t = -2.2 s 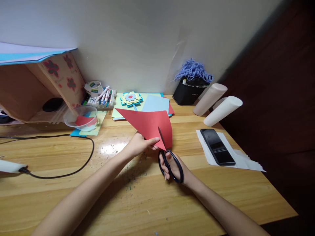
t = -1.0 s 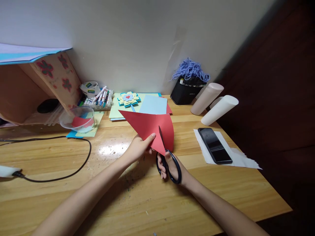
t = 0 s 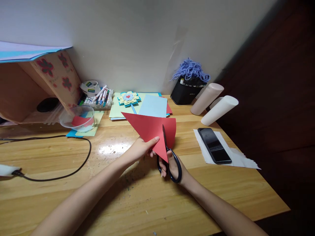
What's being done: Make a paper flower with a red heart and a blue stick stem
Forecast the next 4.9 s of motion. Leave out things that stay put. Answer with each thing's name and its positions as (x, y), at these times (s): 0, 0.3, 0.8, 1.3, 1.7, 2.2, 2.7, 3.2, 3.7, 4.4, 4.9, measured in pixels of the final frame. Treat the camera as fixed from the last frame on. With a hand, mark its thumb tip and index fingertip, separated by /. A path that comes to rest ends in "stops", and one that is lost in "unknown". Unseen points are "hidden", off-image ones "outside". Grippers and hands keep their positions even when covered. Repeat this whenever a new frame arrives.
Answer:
red paper sheet: (150, 130) (150, 130) (153, 133) (152, 134) (155, 136) (152, 132) (124, 144) (124, 146) (141, 135) (147, 144) (150, 145)
black scissors: (168, 157) (168, 156) (171, 156) (171, 156) (173, 154) (174, 142) (173, 136) (175, 133) stops
left hand: (161, 138)/(156, 151) (160, 137)/(156, 150) (163, 141)/(159, 154) (163, 141)/(159, 156) (165, 143)/(157, 161) (160, 139)/(155, 149) (131, 154)/(124, 157) (136, 153)/(130, 169) (134, 139)/(134, 150) (138, 153)/(134, 139) (139, 154)/(137, 157)
right hand: (169, 151)/(158, 161) (168, 151)/(157, 160) (172, 149)/(153, 158) (171, 150)/(154, 158) (172, 147)/(155, 158) (168, 142)/(168, 150) (175, 141)/(173, 136) (162, 140)/(163, 140) (152, 147)/(155, 153) (160, 151)/(166, 155) (163, 146)/(164, 148)

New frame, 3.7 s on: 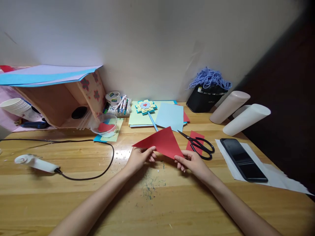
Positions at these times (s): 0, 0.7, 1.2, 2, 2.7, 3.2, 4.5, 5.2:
red paper sheet: (161, 142) (167, 152) (171, 153) (168, 149) (171, 156) (174, 155) (150, 165) (151, 163)
left hand: (156, 146)/(155, 157) (159, 160)/(154, 146) (161, 162)/(158, 164) (167, 163)/(164, 171) (163, 166)/(160, 174) (156, 156)/(156, 157) (133, 178)/(143, 176) (139, 166)/(136, 159)
right hand: (174, 156)/(177, 163) (182, 161)/(187, 165) (185, 155)/(185, 157) (182, 155)/(183, 156) (188, 152)/(186, 145) (185, 154)/(188, 158) (179, 201)/(167, 178) (164, 159)/(171, 164)

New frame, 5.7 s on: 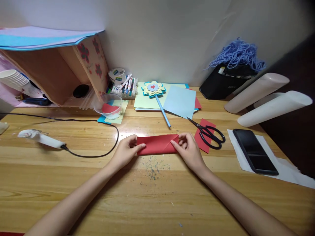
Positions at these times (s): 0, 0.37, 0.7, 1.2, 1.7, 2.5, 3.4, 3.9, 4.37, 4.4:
red paper sheet: (157, 145) (159, 145) (159, 147) (158, 147) (158, 151) (163, 153) (164, 152) (171, 147) stops
left hand: (145, 145)/(141, 147) (147, 145)/(145, 145) (145, 143)/(140, 150) (144, 142)/(140, 149) (149, 149)/(146, 146) (168, 143)/(158, 149) (169, 143)/(161, 149) (169, 136)/(165, 144) stops
right hand: (173, 142)/(178, 140) (175, 139)/(176, 141) (174, 142)/(177, 143) (174, 141)/(177, 141) (173, 142)/(176, 141) (175, 142)/(176, 141) (177, 139)/(177, 139) (188, 135)/(176, 135) (177, 142)/(175, 144) (178, 141)/(175, 145)

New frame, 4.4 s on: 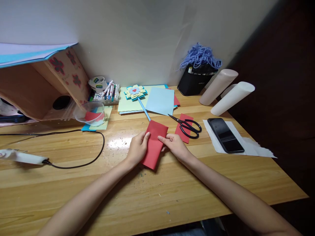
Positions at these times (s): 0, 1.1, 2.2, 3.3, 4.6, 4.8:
red paper sheet: (154, 145) (156, 148) (156, 137) (157, 133) (157, 132) (162, 127)
left hand: (150, 133)/(150, 141) (151, 135)/(148, 145) (154, 138)/(153, 145) (153, 136)/(153, 147) (154, 141)/(151, 146) (156, 136)/(155, 141)
right hand: (157, 137)/(157, 141) (168, 128)/(166, 135) (157, 140)/(158, 143) (155, 145)/(153, 145) (159, 138)/(161, 149) (162, 134)/(164, 147)

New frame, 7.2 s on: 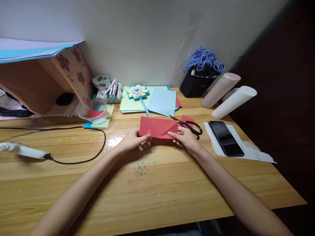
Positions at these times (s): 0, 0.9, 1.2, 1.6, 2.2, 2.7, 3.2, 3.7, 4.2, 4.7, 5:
red paper sheet: (158, 128) (162, 126) (161, 131) (156, 138) (141, 145) (137, 145) (139, 144) (142, 146) (143, 147) (143, 148) (143, 150)
left hand: (152, 136)/(150, 141) (135, 122)/(135, 123) (149, 131)/(152, 124) (148, 145)/(153, 142) (127, 159)/(135, 158) (124, 148)/(124, 145) (127, 143)/(123, 146) (130, 144)/(129, 148) (131, 146)/(128, 148) (131, 147)/(125, 149) (138, 148)/(134, 148)
right hand: (168, 134)/(168, 133) (168, 134)/(171, 136) (165, 138)/(164, 134) (161, 142)/(162, 139) (164, 148)/(154, 149) (151, 145)/(159, 148) (153, 142)/(155, 137) (156, 138)/(159, 138) stops

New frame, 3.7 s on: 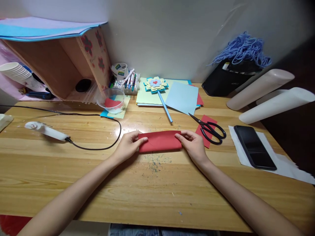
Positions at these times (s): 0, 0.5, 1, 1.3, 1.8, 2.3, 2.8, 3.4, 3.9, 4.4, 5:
red paper sheet: (159, 142) (160, 143) (159, 143) (160, 146) (162, 147) (164, 149) (172, 140) (170, 139) (171, 142) (168, 146) (168, 146)
left hand: (147, 139)/(146, 142) (147, 140)/(144, 142) (148, 141)/(140, 142) (155, 143)/(151, 143) (161, 138)/(155, 143) (163, 139)/(158, 146) (166, 134)/(163, 143) (164, 133)/(162, 140) (166, 134)/(164, 141) (169, 136)/(168, 141) (168, 135)/(170, 140)
right hand: (176, 135)/(177, 135) (175, 135)/(176, 135) (175, 136)/(176, 134) (174, 137)/(175, 135) (174, 136)/(176, 135) (178, 133)/(177, 133) (171, 144)/(167, 140) (180, 133)/(178, 140) (180, 133)/(180, 143) (179, 136)/(181, 141) (179, 134)/(182, 141)

